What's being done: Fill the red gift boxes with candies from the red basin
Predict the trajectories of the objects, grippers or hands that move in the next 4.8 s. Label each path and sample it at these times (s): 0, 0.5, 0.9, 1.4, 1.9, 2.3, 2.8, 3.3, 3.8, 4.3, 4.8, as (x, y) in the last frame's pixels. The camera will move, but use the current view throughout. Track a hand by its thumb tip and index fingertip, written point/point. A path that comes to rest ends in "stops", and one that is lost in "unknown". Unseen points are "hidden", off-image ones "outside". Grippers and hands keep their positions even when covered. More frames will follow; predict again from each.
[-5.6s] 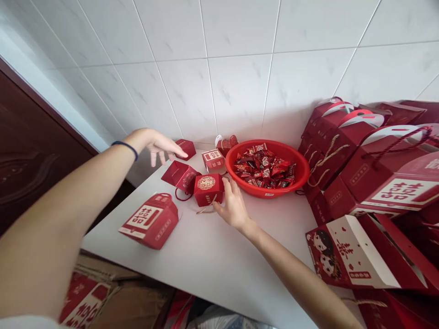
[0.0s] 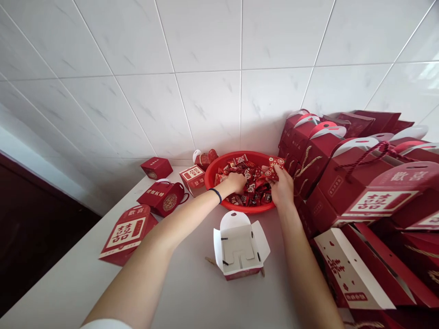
handful of red wrapped candies: (274, 168) (266, 169) (267, 171) (264, 172) (267, 174) (269, 174) (269, 174) (269, 173) (266, 176) (243, 219) (239, 236)
red wrapped candy: hidden hidden hidden hidden hidden hidden hidden (247, 175) (237, 213) (236, 252) (236, 252)
left hand: (243, 194)/(244, 189) (252, 163)/(251, 162) (260, 163)/(259, 159) (259, 166)/(259, 159) (239, 184)/(242, 184) (237, 183)/(238, 184) (235, 186)/(241, 187) (248, 175)/(247, 177) (247, 210)/(248, 211) (222, 238)/(227, 228) (215, 244)/(225, 234)
right hand: (273, 164)/(271, 166) (264, 167)/(264, 166) (266, 166)/(267, 164) (263, 167)/(262, 164) (266, 166)/(265, 166) (269, 166)/(268, 166) (270, 165)/(268, 165) (269, 164)/(266, 166) (264, 165)/(259, 166) (236, 222)/(237, 224) (233, 236)/(231, 237)

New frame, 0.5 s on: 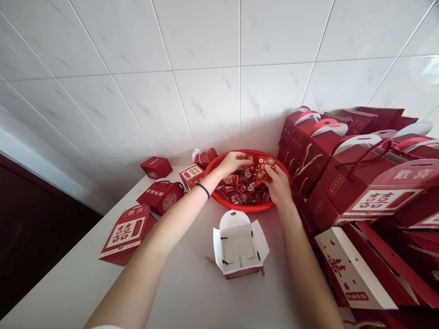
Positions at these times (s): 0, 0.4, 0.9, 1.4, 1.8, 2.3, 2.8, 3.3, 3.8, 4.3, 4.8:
handful of red wrapped candies: (265, 168) (267, 170) (264, 171) (267, 173) (268, 173) (269, 173) (269, 172) (266, 175) (242, 220) (239, 236) (235, 259)
red wrapped candy: hidden hidden hidden hidden hidden hidden (246, 174) (236, 213) (236, 252) (236, 252) hidden
left hand: (252, 162)/(251, 161) (259, 162)/(259, 158) (258, 165)/(259, 158) (238, 184)/(242, 183) (237, 183)/(237, 183) (235, 185)/(241, 186) (248, 175)/(247, 176) (246, 210)/(248, 211) (221, 238)/(227, 228) (214, 244)/(225, 234) (219, 248)/(225, 233)
right hand: (264, 166)/(264, 165) (266, 165)/(267, 163) (263, 166)/(262, 163) (266, 165)/(265, 165) (269, 164)/(267, 165) (269, 164)/(268, 164) (268, 163)/(266, 165) (263, 164)/(259, 166) (235, 223)/(236, 224) (233, 237)/(230, 238) (242, 241)/(235, 224)

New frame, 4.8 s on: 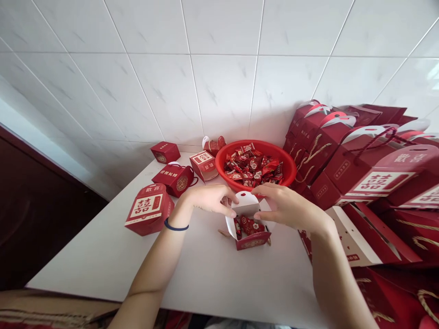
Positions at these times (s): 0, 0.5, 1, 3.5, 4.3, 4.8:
left hand: (235, 218)/(238, 208) (240, 217)/(239, 209) (246, 216)/(245, 217) (250, 227)/(256, 213) (176, 164)/(177, 160) (195, 171)/(198, 169)
right hand: (257, 212)/(250, 199) (258, 238)/(256, 221) (264, 228)/(264, 216) unknown

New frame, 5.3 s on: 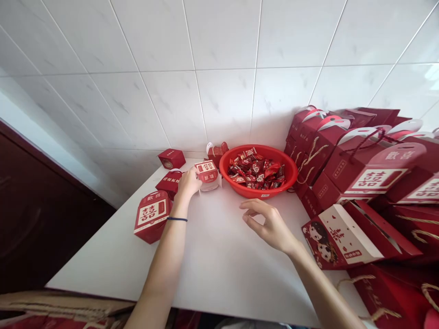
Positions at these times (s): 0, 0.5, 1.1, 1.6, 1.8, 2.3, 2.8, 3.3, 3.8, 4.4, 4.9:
small red gift box with double-happiness label: (207, 175) (225, 211) (244, 221) (241, 213) (243, 215) (247, 221) stops
left hand: (199, 182)/(201, 174) (220, 185)/(225, 183) (248, 196)/(254, 202) (228, 225)/(243, 193) (232, 214)/(240, 192) (237, 194)/(242, 186) (257, 169)/(261, 167) (248, 157)/(249, 160) (259, 171)/(256, 168) (258, 177)/(255, 175) (254, 153)/(252, 159)
right hand: (246, 216)/(240, 210) (242, 209)/(247, 205) (259, 215)/(259, 208) (262, 214)/(262, 211) (258, 217)/(262, 213) (274, 204)/(271, 199) (276, 181)/(274, 181) (281, 184)/(277, 185) stops

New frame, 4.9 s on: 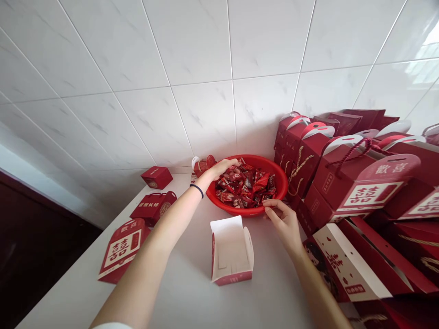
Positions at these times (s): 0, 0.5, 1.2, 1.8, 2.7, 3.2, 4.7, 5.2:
small bunch of red wrapped candies: hidden hidden hidden hidden hidden hidden (228, 186) (210, 236)
red and white candy packet: hidden hidden hidden hidden hidden hidden (254, 176) (252, 194)
right hand: (265, 206)/(264, 206) (264, 206)/(263, 206) (256, 184)/(254, 184) (244, 181)/(246, 180) (244, 178)/(247, 179) (245, 181)/(247, 179) (250, 171)/(257, 174) (249, 191)/(252, 191)

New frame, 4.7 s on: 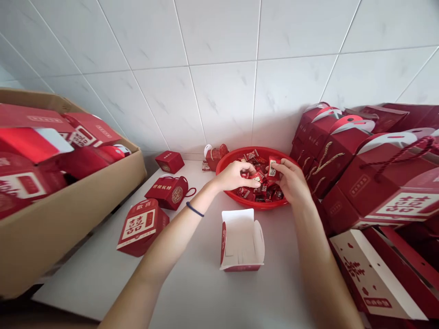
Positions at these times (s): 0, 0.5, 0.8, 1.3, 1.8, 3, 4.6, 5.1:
small red gift box with double-happiness label: (241, 243) (241, 243) (241, 243) (246, 247) (261, 263) (271, 272) hidden outside
small bunch of red wrapped candies: (250, 175) (233, 227) (240, 285) (240, 285) (240, 285) hidden hidden hidden
red and white candy packet: (273, 168) (276, 187) (276, 198) (251, 249) (251, 249) hidden hidden hidden
left hand: (260, 186)/(255, 181) (251, 212)/(259, 210) (258, 221)/(262, 220) (226, 228)/(239, 222) (231, 253)/(249, 236) (265, 283)/(273, 254) (278, 314)/(278, 298) (281, 312)/(282, 299)
right hand: (270, 163)/(276, 166) (273, 184)/(274, 184) (273, 194)/(275, 197) (245, 226)/(240, 225) (282, 288)/(281, 252) (277, 314)/(278, 273) unknown

